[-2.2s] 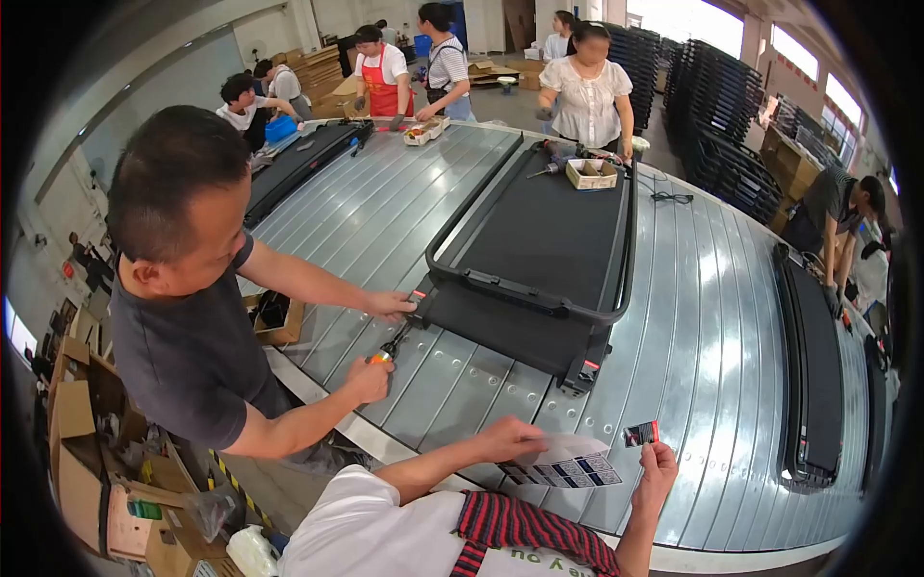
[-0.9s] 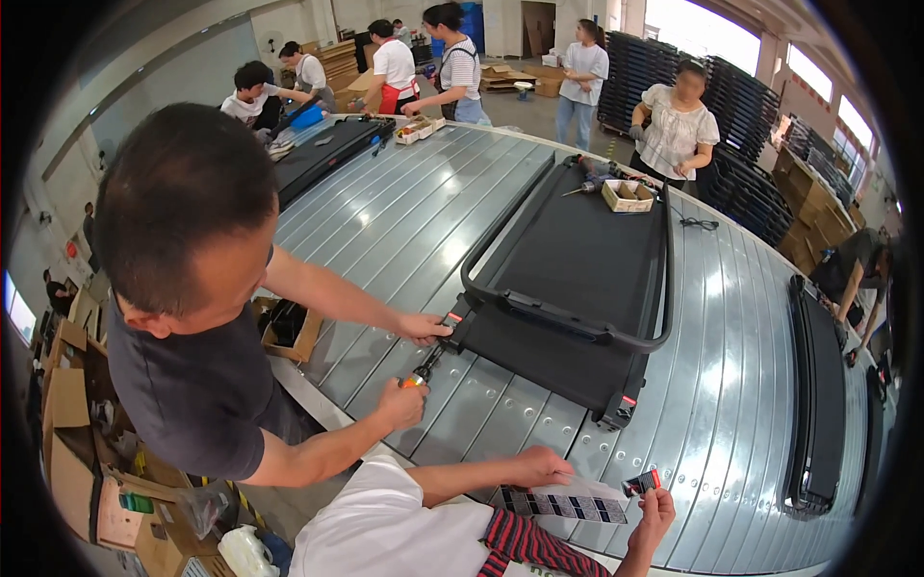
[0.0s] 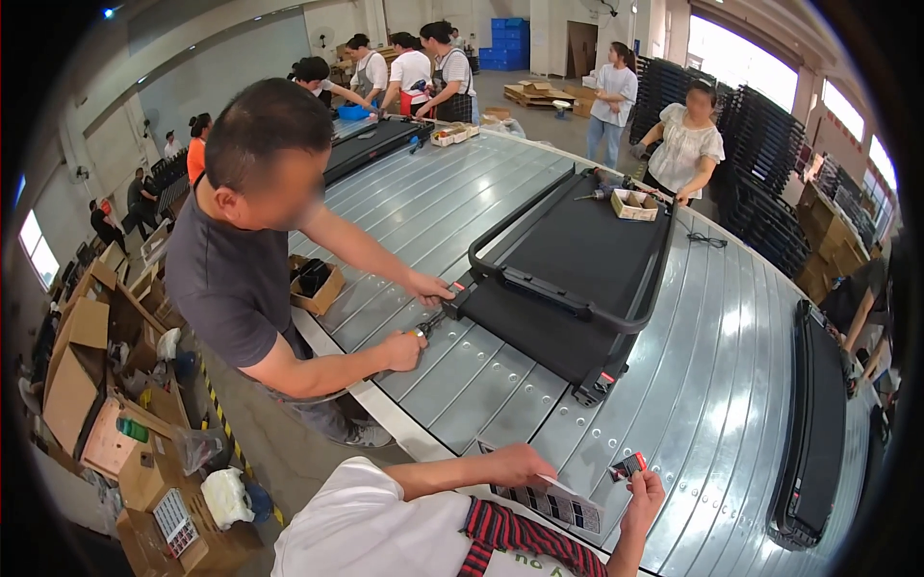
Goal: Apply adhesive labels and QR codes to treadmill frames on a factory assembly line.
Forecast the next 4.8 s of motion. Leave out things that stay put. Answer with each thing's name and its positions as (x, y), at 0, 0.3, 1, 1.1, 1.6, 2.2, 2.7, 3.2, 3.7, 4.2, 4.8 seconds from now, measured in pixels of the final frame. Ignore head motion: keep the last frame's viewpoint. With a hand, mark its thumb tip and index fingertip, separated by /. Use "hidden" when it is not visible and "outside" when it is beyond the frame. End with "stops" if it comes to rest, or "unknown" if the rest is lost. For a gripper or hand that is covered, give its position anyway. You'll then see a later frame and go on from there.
bunch of label and QR sticker sheets: (546, 496) (544, 482) (511, 471) (511, 476) (476, 434) (469, 438) (467, 448) (484, 470) (470, 470) (470, 467) hidden
red and black warning label: (627, 467) (611, 454) (573, 445) (566, 446) (524, 431) (463, 404) (485, 433) (511, 457) (486, 448) (490, 447) (412, 423)
left hand: (547, 484)/(551, 482) (537, 466)/(544, 467) (510, 471)/(515, 469) (506, 479)/(513, 476) (502, 484)/(507, 477) (490, 481)/(498, 480) (491, 504)/(501, 500) (518, 523)/(526, 516) (507, 510)/(517, 504) (499, 510)/(513, 503) (484, 492)/(489, 488)
right hand: (637, 474)/(636, 475) (622, 461)/(620, 464) (584, 449)/(585, 450) (576, 451)/(578, 452) (532, 438)/(533, 440) (456, 446)/(471, 418) (475, 479)/(492, 443) (501, 500)/(516, 464) (489, 491)/(491, 458) (486, 489)/(496, 456) (429, 468)/(425, 432)

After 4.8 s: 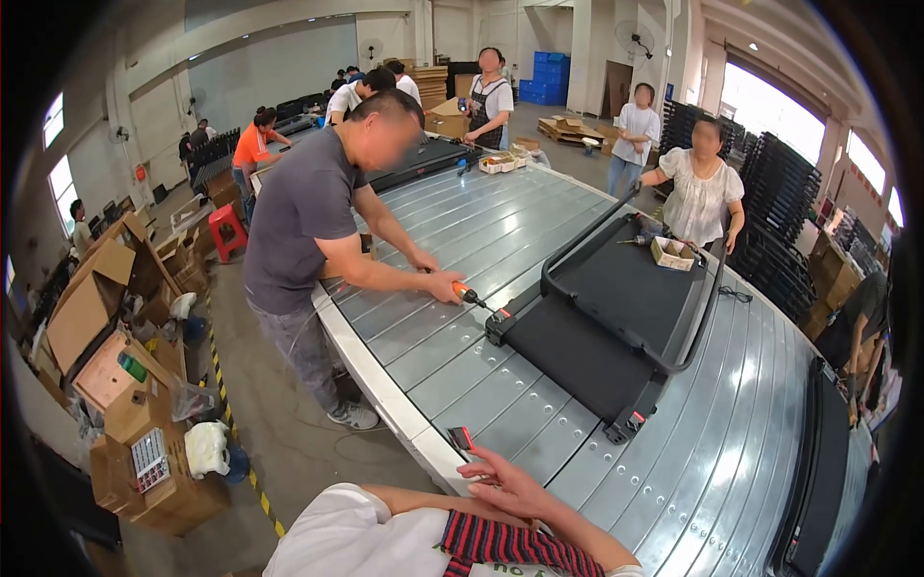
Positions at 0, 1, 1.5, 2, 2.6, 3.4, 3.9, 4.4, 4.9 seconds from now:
bunch of label and QR sticker sheets: hidden (456, 460) (503, 489) (567, 461) (593, 427) (590, 427) (589, 426) (593, 429) (584, 439)
red and black warning label: (461, 439) (467, 380) (567, 415) (669, 432) (650, 402) (649, 405) (649, 405) (654, 401) (646, 417)
left hand: (514, 514)/(518, 510) (463, 508)/(463, 502) (505, 497)/(508, 496) (579, 453)/(581, 456) (612, 421)/(616, 421) unknown
right hand: (474, 485)/(471, 449) (471, 425)/(474, 400) (571, 431)/(579, 431) (673, 435)/(672, 440) (652, 408)/(652, 414) (653, 411)/(654, 416) (653, 410)/(655, 416) (656, 413)/(657, 417) (645, 418)/(673, 408)

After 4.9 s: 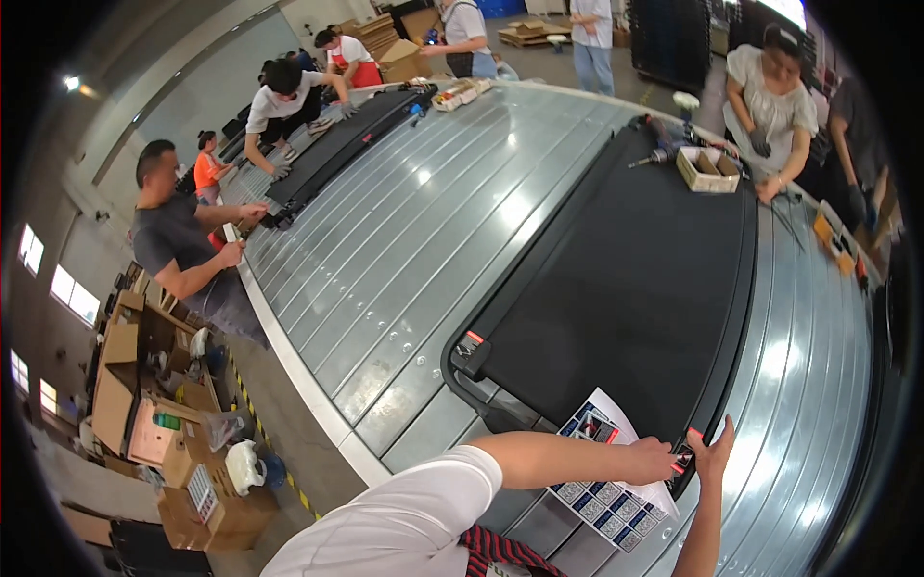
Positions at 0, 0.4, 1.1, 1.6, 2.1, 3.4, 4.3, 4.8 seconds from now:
bunch of label and QR sticker sheets: (606, 476) (593, 469) (399, 392) (364, 376) (335, 380) (335, 391) (295, 331) (307, 369)
red and black warning label: (687, 449) (695, 445) (712, 438) stops
red and black warning label: hidden hidden (363, 450) (346, 423) (312, 431) (306, 443) stops
left hand: (654, 476)/(654, 473) (588, 455)/(599, 441) (369, 371)/(393, 358) (348, 335)/(375, 333) (329, 357)/(347, 342) (326, 374)/(350, 367) (302, 334)/(308, 333) (300, 369)/(326, 355)
right hand: (689, 435)/(726, 414) (703, 459)/(696, 441) (448, 420)/(448, 407) (454, 415)/(457, 396) (339, 380)/(343, 363) (347, 394)/(349, 380) (294, 350)/(289, 337) (319, 385)/(321, 383)

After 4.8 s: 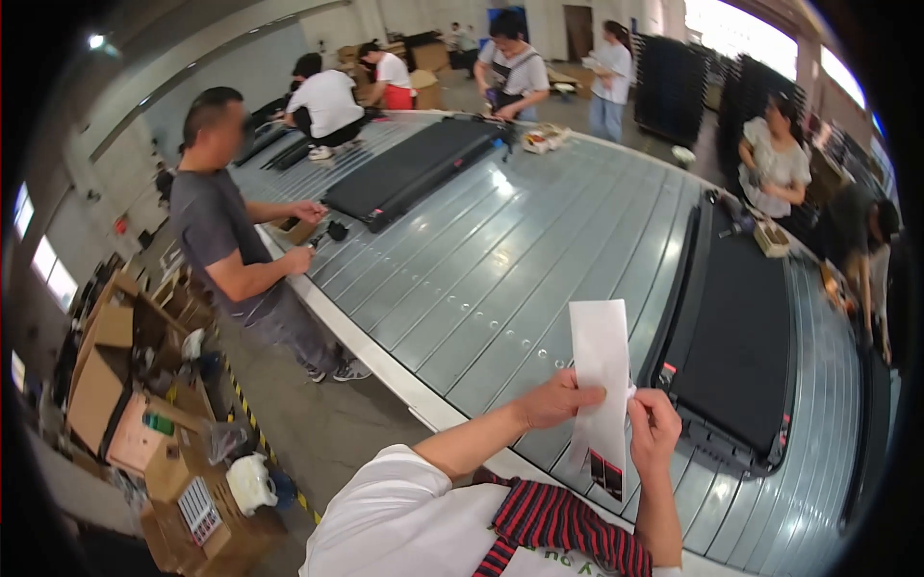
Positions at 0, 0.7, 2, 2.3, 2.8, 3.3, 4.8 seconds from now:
bunch of label and QR sticker sheets: (601, 392) (666, 415) (642, 421) (629, 421) (564, 420) (609, 379) (607, 379)
blue and white QR code sticker: hidden hidden (651, 409) (658, 410) (699, 375) (673, 361) (669, 363)
left hand: (600, 393)/(616, 376) (671, 404)/(669, 393) (654, 413)/(654, 405) (647, 402)/(642, 395) (592, 393)/(594, 390) (637, 385)/(640, 385) (638, 382)/(641, 380)
right hand: (632, 403)/(635, 399) (708, 414)/(709, 415) (667, 413)/(669, 408) (671, 420)/(674, 419) (705, 385)/(704, 391) (680, 365)/(679, 370) (675, 366)/(673, 370)

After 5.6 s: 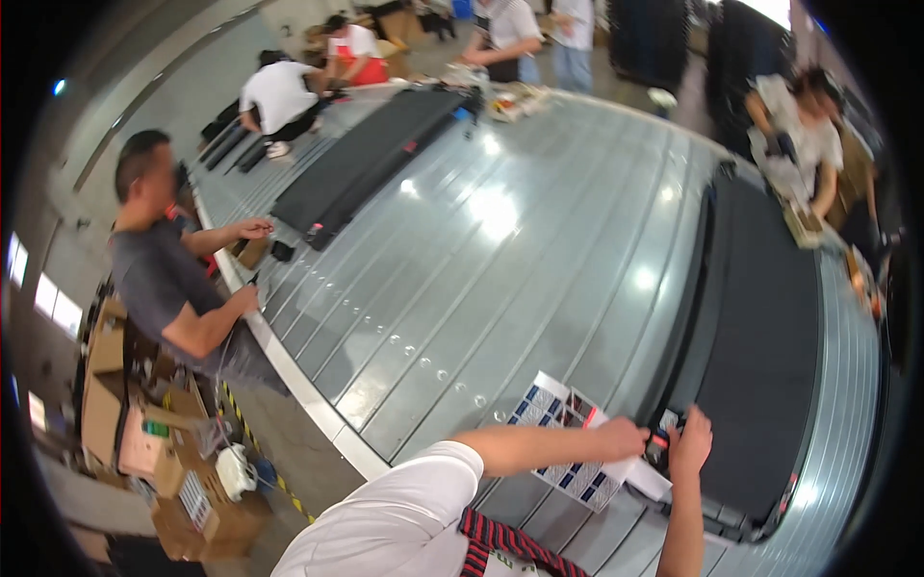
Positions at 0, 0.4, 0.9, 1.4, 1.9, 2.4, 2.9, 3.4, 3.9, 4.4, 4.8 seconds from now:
bunch of label and QR sticker sheets: (577, 444) (516, 523) (441, 468) (293, 455) (222, 412) (221, 353) (251, 312) (252, 271) (273, 264) (276, 260) (266, 263)
red and black warning label: hidden hidden hidden hidden (230, 453) (228, 389) (254, 338) hidden hidden hidden hidden
left hand: (630, 454)/(627, 452) (528, 523)/(529, 518) (407, 464)/(415, 445) (268, 458)/(276, 442) (209, 409)/(217, 403) (208, 359)/(220, 352) (243, 318)/(255, 316) (259, 296)/(269, 295) (268, 283)/(279, 286) (269, 282)/(282, 288) (262, 283)/(274, 286)
right hand: (674, 429)/(683, 415) (657, 415)/(673, 395) (526, 472)/(506, 459) (320, 459)/(318, 446) (238, 380)/(239, 368) (232, 348)/(235, 343) (259, 313)/(261, 306) (265, 307)/(266, 302) (278, 294)/(282, 295) stops

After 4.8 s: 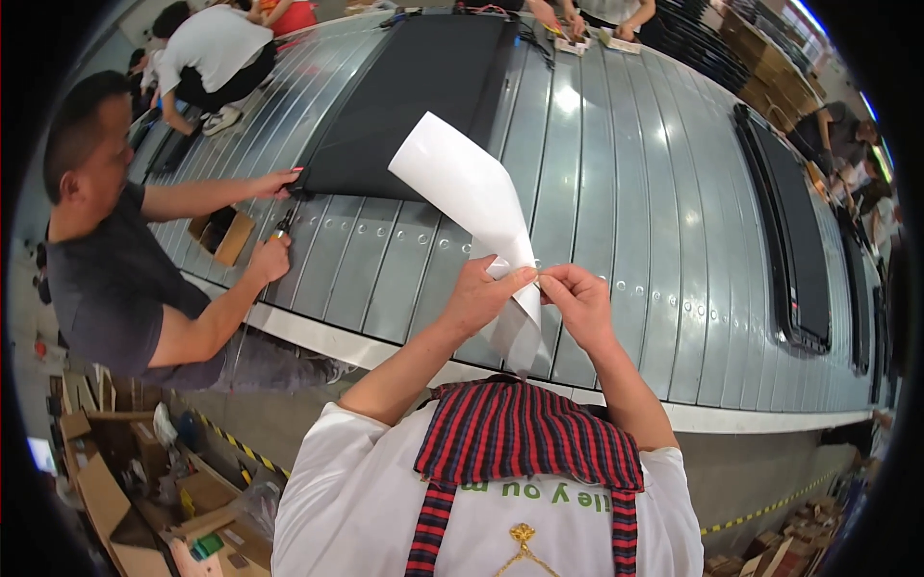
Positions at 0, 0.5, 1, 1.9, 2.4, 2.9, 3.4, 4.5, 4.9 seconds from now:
bunch of label and QR sticker sheets: (488, 234) (532, 254) (548, 288) (534, 337) (526, 328) (541, 353) (563, 368) (434, 423) (399, 435)
red and black warning label: hidden (543, 284) (561, 258) (597, 203) (599, 206) (652, 195) (619, 227) (385, 289) (395, 325)
left hand: (529, 270)/(529, 270) (535, 272)/(532, 260) (556, 309)/(549, 293) (499, 373)/(495, 342) (477, 373)/(479, 348) (490, 403)/(492, 387) (522, 414)/(521, 398) (419, 468)/(406, 450) (405, 473)/(383, 457)
right hand: (544, 278)/(540, 280) (556, 316)/(558, 299) (580, 333)/(580, 331) (603, 281)/(603, 219) (610, 287)/(607, 220) (622, 336)/(646, 217) (614, 320)/(628, 250) (472, 335)/(419, 282) (428, 364)/(379, 328)

